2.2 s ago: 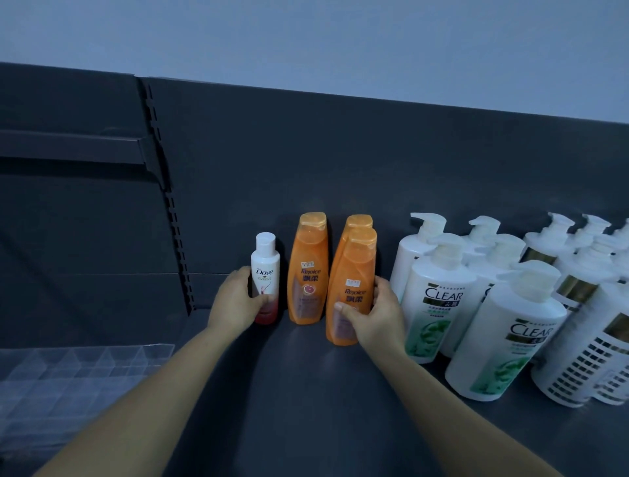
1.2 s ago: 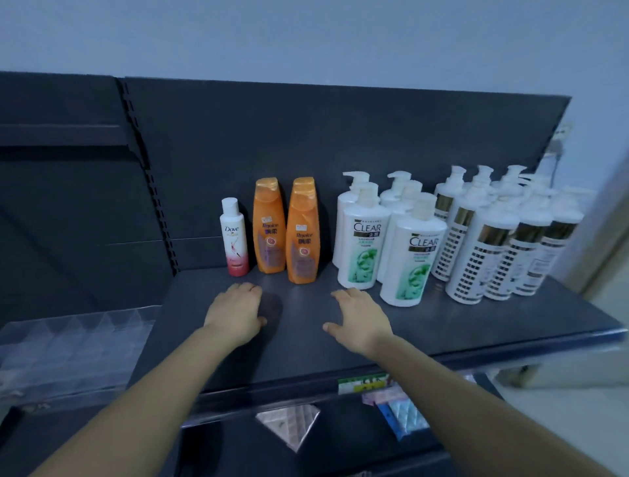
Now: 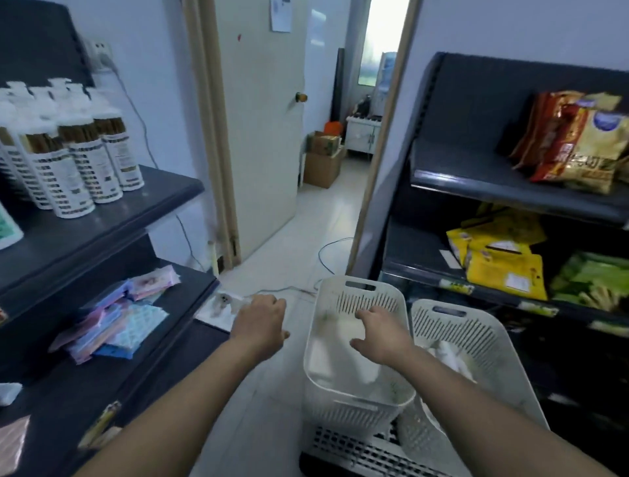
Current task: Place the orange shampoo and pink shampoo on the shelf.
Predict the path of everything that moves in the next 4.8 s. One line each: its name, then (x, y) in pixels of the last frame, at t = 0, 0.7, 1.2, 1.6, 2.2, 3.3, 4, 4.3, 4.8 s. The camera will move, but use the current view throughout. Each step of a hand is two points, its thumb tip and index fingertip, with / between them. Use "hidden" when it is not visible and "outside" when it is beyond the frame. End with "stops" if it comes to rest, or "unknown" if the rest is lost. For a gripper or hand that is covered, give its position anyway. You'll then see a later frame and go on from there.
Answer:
pink and white Dove bottle: hidden (453, 377) (453, 377) (453, 377) (453, 377) (455, 369) (387, 323) (303, 359) outside
pink and white Dove bottle: hidden hidden hidden hidden hidden (470, 367) (416, 312) (339, 334) (91, 455)
left hand: (291, 327)/(282, 305) (430, 334)/(426, 321) (450, 358)/(447, 344) (454, 376)/(441, 369) (463, 381)/(446, 378) (465, 365)/(451, 360) (382, 299)/(378, 302) (311, 340)/(290, 337) outside
right hand: (349, 339)/(357, 316) (464, 358)/(470, 345) (481, 378)/(489, 375) (477, 384)/(476, 385) (455, 367)/(452, 371) (452, 356)/(458, 359) (397, 296)/(398, 292) (316, 324)/(325, 307) (38, 464)/(70, 401)

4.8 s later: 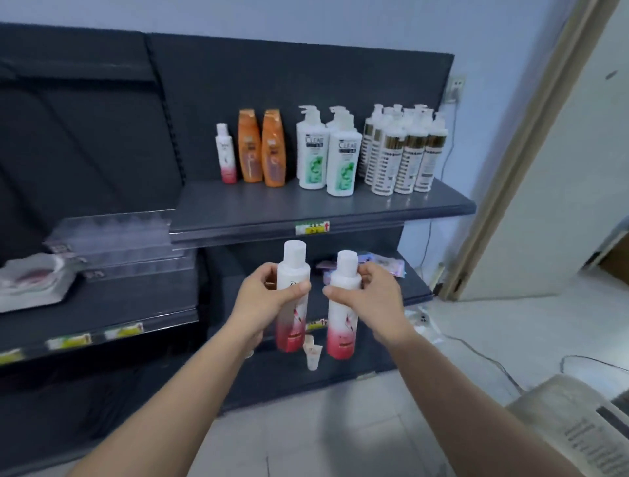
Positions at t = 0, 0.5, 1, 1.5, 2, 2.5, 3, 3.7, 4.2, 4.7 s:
pink and white Dove bottle: (292, 297) (229, 206) (210, 171) (197, 157) (197, 150) stops
pink and white Dove bottle: (343, 306) (267, 201) (244, 164) (224, 158) stops
left hand: (309, 285)/(296, 275) (240, 197)/(230, 189) (217, 166)/(206, 157) (204, 156)/(196, 148) (205, 152)/(199, 142) (206, 170)/(201, 159) (205, 168)/(201, 157) (204, 181)/(199, 174) (232, 202)/(223, 192) (287, 231)/(286, 213)
right hand: (323, 292)/(345, 276) (253, 192)/(268, 182) (231, 160)/(243, 146) (213, 157)/(227, 148) (210, 155)/(225, 147) (217, 169)/(228, 160) (216, 168)/(228, 158) (233, 183)/(241, 168) (273, 205)/(274, 189) (333, 247)/(338, 235)

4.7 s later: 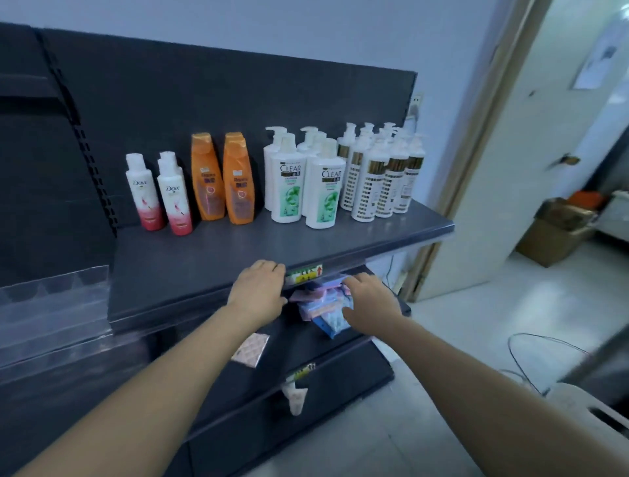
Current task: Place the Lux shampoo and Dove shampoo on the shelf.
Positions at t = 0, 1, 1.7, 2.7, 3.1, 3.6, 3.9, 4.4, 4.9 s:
white and purple Lux bottle: hidden outside outside outside outside outside outside outside (612, 443)
left hand: (288, 294)/(282, 270) outside outside outside outside outside outside outside (619, 401)/(586, 385)
right hand: (348, 306)/(349, 289) outside outside outside outside outside outside outside (623, 442)/outside

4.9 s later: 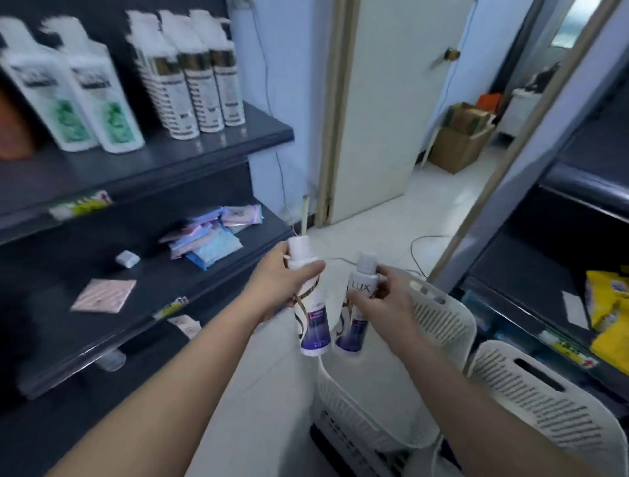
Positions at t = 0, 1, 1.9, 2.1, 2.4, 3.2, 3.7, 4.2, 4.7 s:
white and purple Lux bottle: (309, 297) outside outside outside outside outside outside outside hidden
white and purple Lux bottle: (357, 305) outside outside outside outside outside outside outside hidden
left hand: (324, 261)/(309, 254) outside outside outside outside outside outside (51, 218)/(43, 191) (204, 237)/(205, 217)
right hand: (348, 295)/(362, 270) outside outside outside outside outside outside/(10, 165) (136, 230)/(152, 208) (257, 268)/(284, 241)

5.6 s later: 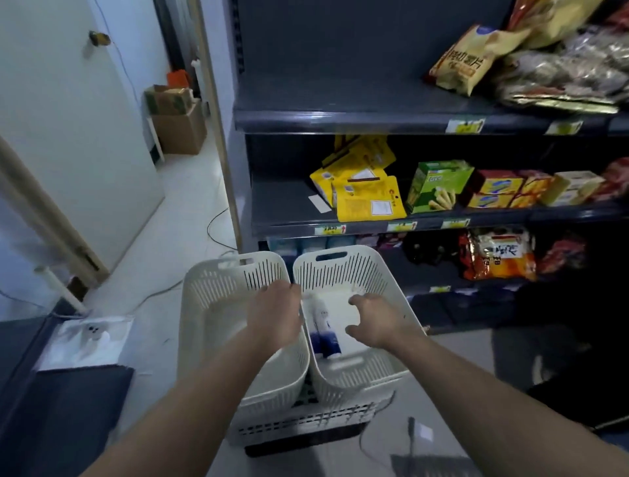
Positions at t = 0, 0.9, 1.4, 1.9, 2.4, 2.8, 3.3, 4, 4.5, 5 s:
blue and white Dove bottle: hidden (309, 306) (316, 320) (334, 338) (332, 307) (249, 340) outside hidden hidden hidden
blue and white Dove bottle: (324, 328) (324, 328) (331, 332) (348, 331) (339, 296) (266, 297) outside hidden hidden hidden
left hand: (302, 309)/(297, 294) (325, 314)/(314, 308) (320, 320)/(308, 319) (343, 335)/(337, 336) (338, 305)/(327, 295) (257, 335)/(237, 323) outside unknown
right hand: (346, 325)/(353, 299) (338, 329)/(345, 324) (333, 340)/(340, 338) (343, 329)/(349, 327) (334, 294)/(334, 283) (262, 296)/(262, 282) outside unknown

